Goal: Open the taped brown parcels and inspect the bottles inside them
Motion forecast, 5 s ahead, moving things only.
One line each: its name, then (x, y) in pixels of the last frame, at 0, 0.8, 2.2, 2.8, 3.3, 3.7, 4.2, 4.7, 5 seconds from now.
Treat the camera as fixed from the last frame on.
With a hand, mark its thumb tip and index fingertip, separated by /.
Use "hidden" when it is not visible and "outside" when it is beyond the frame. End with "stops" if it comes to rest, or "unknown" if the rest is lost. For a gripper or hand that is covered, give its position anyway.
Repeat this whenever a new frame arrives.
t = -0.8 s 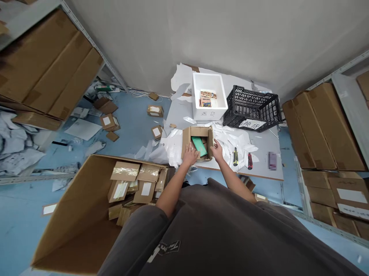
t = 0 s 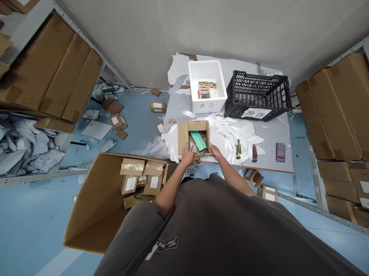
open brown cardboard shipping box: (194, 140) (185, 137) stops
green and pink product box: (198, 141) (184, 136) (204, 132) (228, 140) (221, 141) (222, 144) stops
left hand: (196, 160)/(196, 155) (187, 154)/(189, 154) (197, 140)/(200, 123) (226, 148)/(222, 139) (217, 141)/(221, 136) (218, 145)/(223, 137) (219, 151)/(221, 138) stops
right hand: (208, 142)/(209, 147) (184, 143)/(184, 137) (214, 142)/(207, 128) (227, 141)/(229, 129) (214, 146)/(217, 138) (220, 152)/(221, 140) (225, 145)/(226, 137) (219, 149)/(221, 142) (221, 148)/(222, 142)

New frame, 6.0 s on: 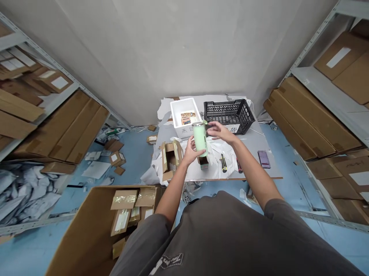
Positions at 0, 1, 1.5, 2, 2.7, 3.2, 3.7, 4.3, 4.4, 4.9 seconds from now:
light green bottle: (199, 138) (204, 140) (206, 140) (207, 139) (209, 141) (207, 139) (210, 143) (203, 162) (200, 158) (203, 152)
left hand: (206, 149)/(195, 134) (210, 155)/(198, 135) (212, 155)/(199, 136) (212, 154)/(200, 136) (212, 156)/(202, 138) (214, 155)/(200, 136) (212, 158)/(204, 140) (200, 154)/(203, 148) (197, 151)/(200, 145) (198, 147)/(200, 143)
right hand: (206, 134)/(205, 127) (204, 151)/(204, 135) (204, 150)/(210, 130) (202, 150)/(210, 132) (208, 150)/(210, 132) (206, 152)/(210, 132) (209, 153)/(212, 134) (207, 170)/(200, 152) (208, 165)/(204, 152) (206, 161)/(209, 158)

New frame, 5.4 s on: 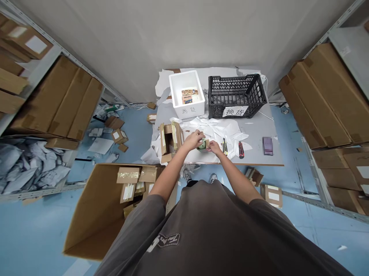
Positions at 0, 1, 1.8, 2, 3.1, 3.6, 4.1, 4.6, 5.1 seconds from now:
green and pink product box: (204, 147) (199, 143) (200, 146) (200, 146) (202, 145) (219, 99) stops
left hand: (201, 142)/(204, 138) (204, 148)/(197, 138) (198, 147)/(199, 142) (200, 149)/(200, 144) (201, 145)/(197, 138) (220, 96)/(214, 89) (221, 81)/(211, 79) (194, 97)/(189, 93) (169, 162)/(172, 149)
right hand: (207, 146)/(209, 144) (206, 145)/(208, 145) (205, 148)/(202, 144) (205, 146)/(201, 144) (201, 146)/(202, 138) (220, 99)/(222, 93) (222, 87)/(226, 81) (208, 98)/(212, 89) (179, 159)/(175, 147)

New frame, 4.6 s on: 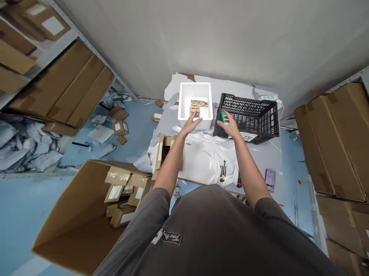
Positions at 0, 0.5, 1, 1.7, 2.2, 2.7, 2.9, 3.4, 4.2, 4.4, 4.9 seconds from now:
open brown cardboard shipping box: (164, 154) (169, 154) (176, 154) (330, 262) outside hidden hidden hidden hidden hidden hidden
taped brown parcel: (138, 180) (138, 180) (138, 180) (138, 180) (138, 180) (138, 180) (138, 180) (138, 180) (139, 183) (136, 189) (127, 195)
left hand: (202, 118)/(197, 110) (161, 178)/(167, 165) (168, 177)/(174, 168) (293, 261)/(318, 270) (278, 227)/(294, 216) (181, 195)/(175, 180) (128, 214)/(116, 203) (103, 220)/(92, 212) (145, 191)/(140, 183) (142, 197)/(136, 189) (133, 204)/(126, 197)
right hand: (216, 121)/(223, 111) (172, 176)/(170, 162) (181, 178)/(181, 167) (299, 273)/(321, 275) (302, 252)/(329, 250) (207, 188)/(209, 172) (152, 198)/(146, 182) (102, 200)/(92, 189) (145, 184)/(138, 176) (145, 190)/(137, 183) (136, 199)/(127, 193)

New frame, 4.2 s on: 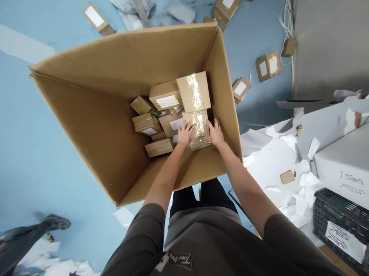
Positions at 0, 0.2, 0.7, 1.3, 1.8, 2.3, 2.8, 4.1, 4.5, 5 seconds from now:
taped brown parcel: (196, 125) (186, 125) (182, 129) (281, 220) (334, 233) (312, 222) (322, 224) (329, 206) (342, 206) (306, 209)
left hand: (192, 138)/(195, 124) (184, 140)/(185, 125) (179, 147)/(181, 131) (221, 226)/(264, 224) (296, 231)/(319, 227) (283, 220)/(306, 211) (337, 213)/(355, 195) (338, 196)/(337, 177) (312, 203)/(327, 198) (311, 203)/(325, 188)
right hand: (205, 138)/(206, 120) (196, 142)/(195, 123) (188, 147)/(187, 129) (242, 233)/(285, 222) (301, 241)/(325, 233) (288, 234)/(312, 229) (337, 231)/(360, 232) (333, 222)/(347, 214) (315, 219)/(328, 211) (313, 218)/(320, 207)

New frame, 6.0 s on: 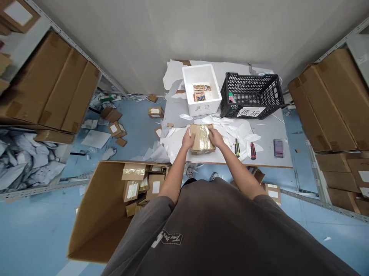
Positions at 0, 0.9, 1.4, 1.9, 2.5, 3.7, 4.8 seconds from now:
yellow and black utility knife: (237, 148) (237, 148) (237, 147) (237, 147) (215, 128) hidden (219, 141)
left hand: (195, 134)/(190, 126) (194, 137)/(189, 128) (193, 149)/(193, 130) (195, 150)/(189, 131) (202, 151)/(192, 133) (202, 152)/(193, 134) (200, 158)/(208, 148)
right hand: (210, 135)/(208, 128) (207, 134)/(207, 122) (225, 140)/(226, 130) (238, 146)/(239, 146) (215, 133)/(215, 126) unknown

